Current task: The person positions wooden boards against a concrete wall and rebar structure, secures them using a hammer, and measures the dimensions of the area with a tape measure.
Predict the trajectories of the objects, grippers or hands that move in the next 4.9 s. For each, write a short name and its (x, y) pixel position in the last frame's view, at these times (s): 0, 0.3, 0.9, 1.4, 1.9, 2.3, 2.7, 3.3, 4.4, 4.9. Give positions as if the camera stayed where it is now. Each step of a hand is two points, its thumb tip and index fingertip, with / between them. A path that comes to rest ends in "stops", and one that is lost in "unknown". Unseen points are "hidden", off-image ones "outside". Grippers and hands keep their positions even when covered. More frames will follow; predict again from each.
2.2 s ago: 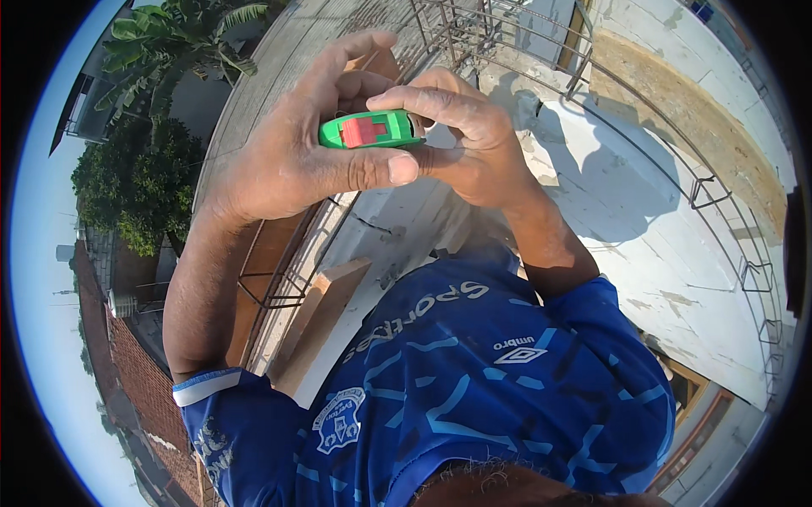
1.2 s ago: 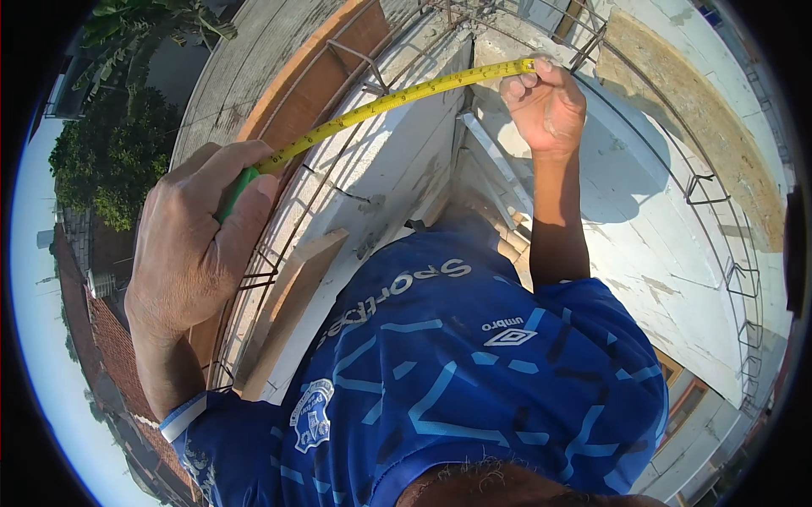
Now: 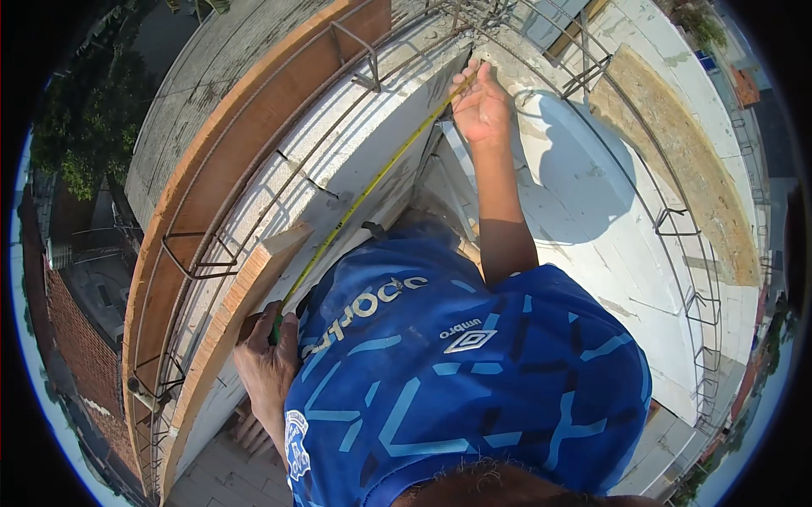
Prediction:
green and black tape measure with yellow blade: (275, 326) (279, 320) (276, 325) (275, 317) (272, 330) (267, 349) (259, 338) (261, 346) (254, 326) (273, 330)
left hand: (290, 319)/(274, 306) (292, 313)/(277, 303) (291, 317)/(272, 312) (287, 317)/(267, 309) (290, 316)/(263, 312) (281, 342)/(264, 332) (273, 333)/(252, 322) (265, 341)/(247, 330) (266, 325)/(251, 315) (269, 328)/(259, 321)
right hand: (487, 66)/(474, 63) (478, 79)/(463, 78) (461, 65)/(450, 70) (465, 67)/(453, 71) (476, 62)/(463, 61) (474, 60)/(463, 61) (484, 49)/(473, 50) (486, 44)/(473, 48) (469, 48)/(461, 54) (462, 54)/(450, 56)

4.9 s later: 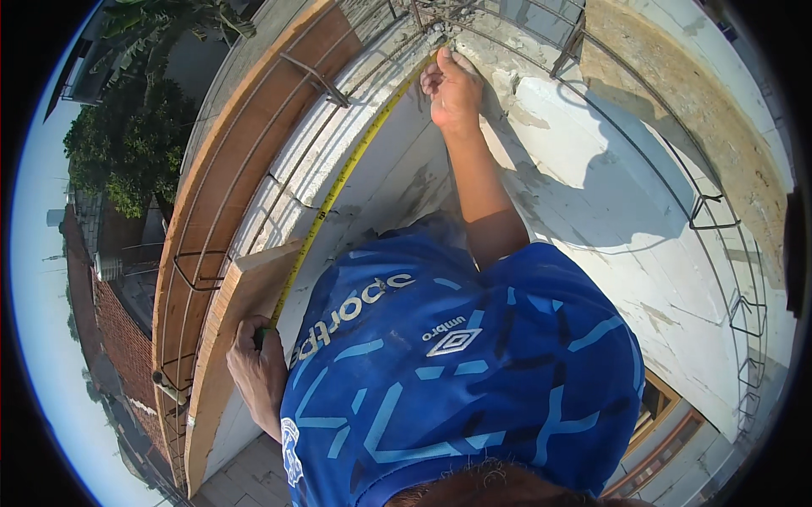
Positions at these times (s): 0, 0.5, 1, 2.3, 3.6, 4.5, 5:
green and black tape measure with yellow blade: (263, 335) (254, 324) (255, 329) (313, 266) (431, 132) (465, 111) (476, 69)
left hand: (266, 332)/(261, 326) (260, 314)/(257, 315) (265, 317)/(263, 315) (290, 221)/(291, 206) (280, 203)/(279, 205) (277, 232)/(259, 235) (277, 232)/(264, 229)
right hand: (443, 48)/(435, 52) (454, 43)/(442, 50) (461, 44)/(453, 51) (314, 322)/(287, 202) (467, 147)/(394, 94) (474, 101)/(447, 56) (458, 110)/(447, 68)

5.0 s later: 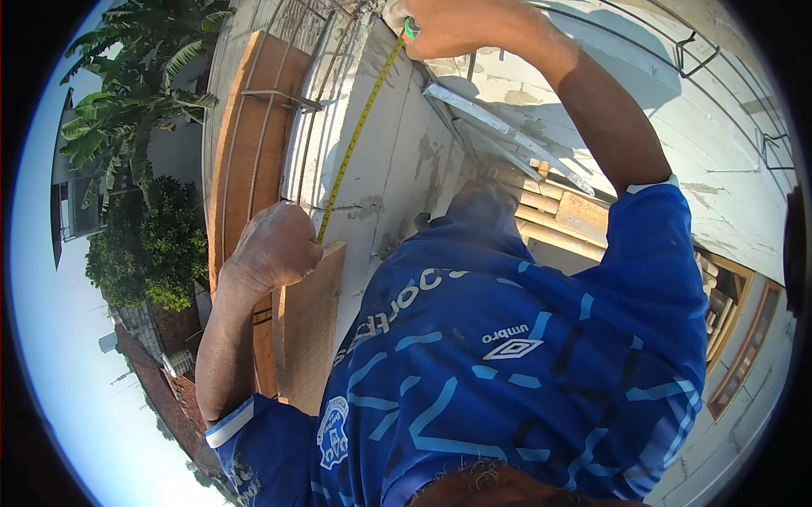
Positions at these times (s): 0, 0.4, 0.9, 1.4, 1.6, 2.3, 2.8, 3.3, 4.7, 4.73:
green and black tape measure with yellow blade: (410, 28) outside hidden (508, 38) (474, 40) (428, 20) (703, 48) hidden (673, 73) (675, 73)
right hand: (413, 68)/(387, 40) outside unknown

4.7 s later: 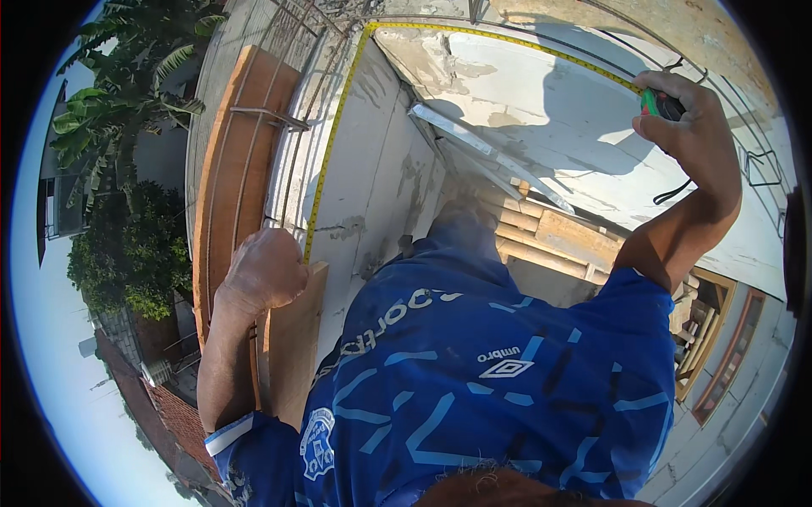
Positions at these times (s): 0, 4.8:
green and black tape measure with yellow blade: (660, 105) (676, 88)
right hand: (645, 123)/(641, 87) (671, 119)/(660, 85)

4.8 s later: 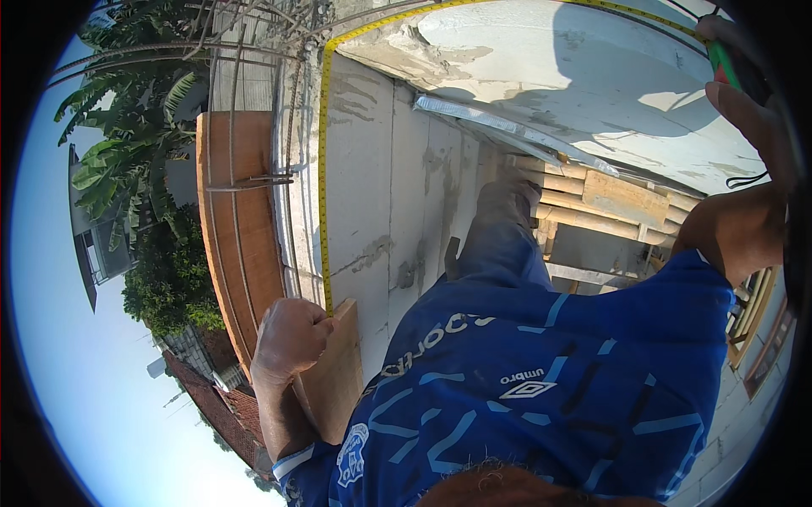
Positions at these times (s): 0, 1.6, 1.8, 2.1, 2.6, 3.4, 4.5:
green and black tape measure with yellow blade: (733, 70) (325, 227) (722, 64) (737, 63) hidden hidden (251, 414)
left hand: (331, 325)/(322, 328) (326, 325)/(317, 327) (332, 316)/(323, 316) (335, 321)/(322, 329) (335, 321)/(322, 326) (301, 343)/(294, 350) (231, 451)/(216, 445)

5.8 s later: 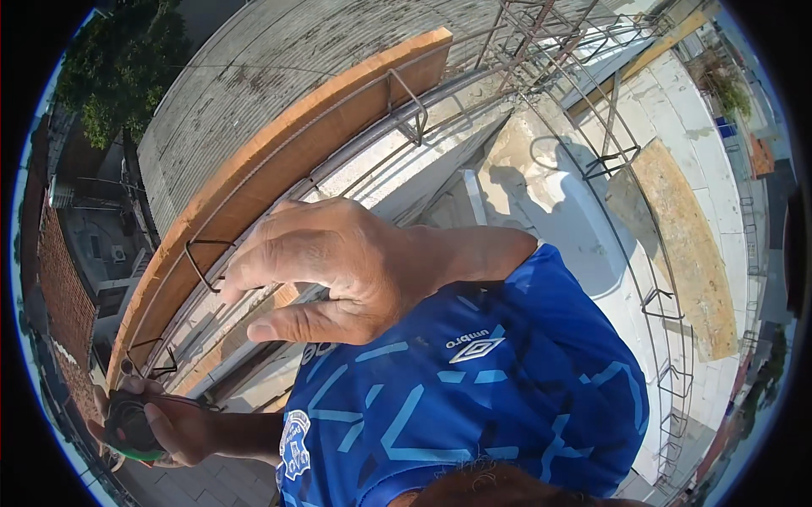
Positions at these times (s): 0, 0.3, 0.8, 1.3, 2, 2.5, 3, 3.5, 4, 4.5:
green and black tape measure with yellow blade: (133, 427) (135, 466) (176, 482) (208, 428) hidden hidden hidden (192, 418) (201, 401) (199, 388)
left hand: (147, 410)/(101, 404) (131, 437)/(126, 429) (163, 455)/(159, 461) (197, 400)/(188, 401) (200, 408)/(194, 404) (199, 410)/(193, 406) (203, 410)/(198, 406) (186, 394)/(180, 398) (196, 378)/(190, 387) (194, 366)/(188, 381)
right hand: (268, 337)/(241, 300) (405, 193)/(408, 182) (342, 205)/(332, 198) (330, 224)/(313, 206) (339, 231)/(304, 220) (336, 233)/(301, 223) (336, 233)/(302, 222) (340, 230)/(306, 218) (336, 217)/(313, 210) (384, 202)/(346, 189)

